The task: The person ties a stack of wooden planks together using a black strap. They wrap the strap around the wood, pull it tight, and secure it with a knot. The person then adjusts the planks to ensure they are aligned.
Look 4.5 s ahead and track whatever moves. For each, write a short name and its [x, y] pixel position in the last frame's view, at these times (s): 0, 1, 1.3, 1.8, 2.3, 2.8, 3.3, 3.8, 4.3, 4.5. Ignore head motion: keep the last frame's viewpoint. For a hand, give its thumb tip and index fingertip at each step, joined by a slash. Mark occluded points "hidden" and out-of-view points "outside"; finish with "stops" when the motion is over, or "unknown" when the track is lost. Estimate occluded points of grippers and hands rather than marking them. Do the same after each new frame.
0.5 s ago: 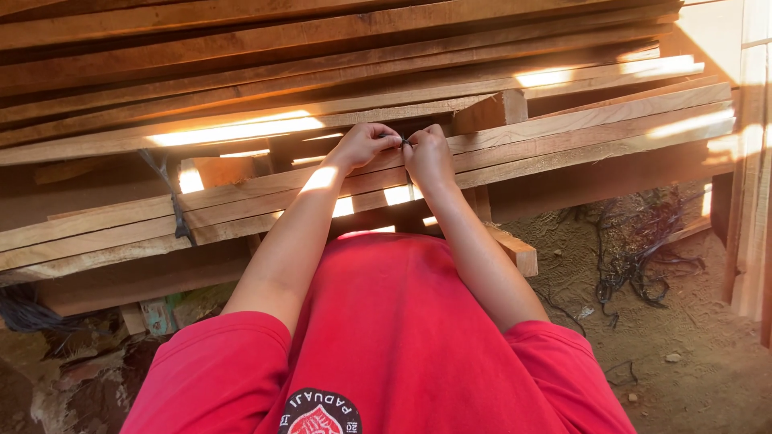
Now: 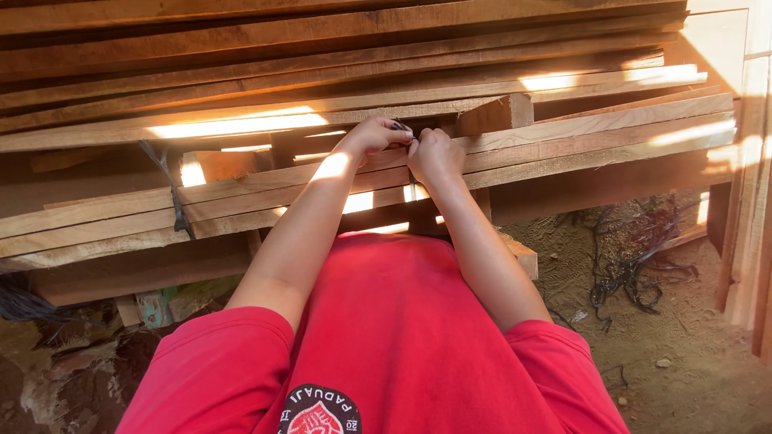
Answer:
bundle of wooden planks: [368, 180] [368, 180] [368, 180] [368, 180] [368, 180] [362, 177] [352, 177] [347, 176] [349, 183] [353, 185]
black strap: [409, 142] [406, 143] [408, 141] [408, 139] [411, 140] [409, 149] [410, 140] [410, 140] [410, 140] [423, 168]
left hand: [410, 136]/[411, 134] [404, 127]/[404, 136] [406, 122]/[407, 135] [406, 124]/[406, 137] [407, 124]/[403, 139] [324, 171]/[302, 153] [325, 174]/[305, 157] [323, 173]/[306, 151] [328, 170]/[312, 155] [341, 193]/[321, 164]
right hand: [416, 145]/[424, 148] [408, 165]/[413, 174] [409, 160]/[413, 170] [404, 150]/[411, 165] [405, 155]/[414, 172] [403, 166]/[412, 179] [355, 162]/[361, 162] [344, 178]/[369, 159] [349, 188]/[372, 162] [353, 202]/[369, 165]

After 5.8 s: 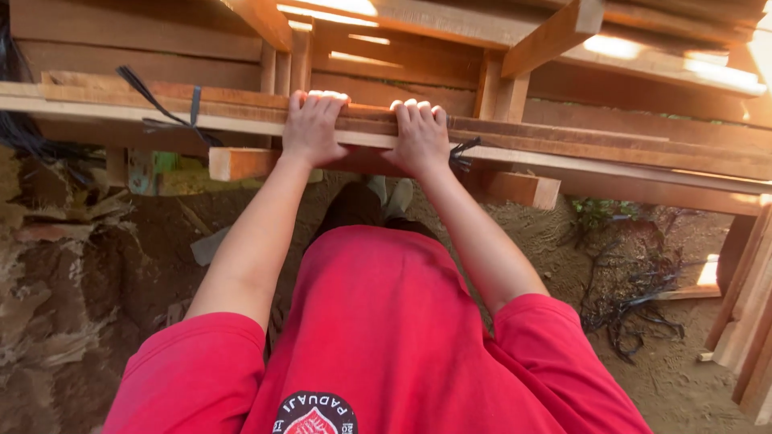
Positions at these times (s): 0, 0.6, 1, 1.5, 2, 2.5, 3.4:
bundle of wooden planks: [380, 128] [377, 129] [373, 129] [385, 134] [381, 134] [388, 136] [395, 140]
black strap: [460, 153] [461, 146] [461, 144] [480, 151] [488, 154] [495, 150] [503, 145]
left hand: [341, 145]/[346, 101] [353, 145]/[353, 99] [353, 145]/[354, 98] [331, 146]/[343, 109] [337, 143]/[352, 109] [341, 148]/[353, 111] [313, 134]/[346, 142]
right hand: [387, 153]/[398, 108] [392, 153]/[400, 107] [390, 154]/[401, 109] [394, 151]/[410, 113] [409, 157]/[419, 118] [437, 160]/[443, 122] [426, 166]/[438, 117]

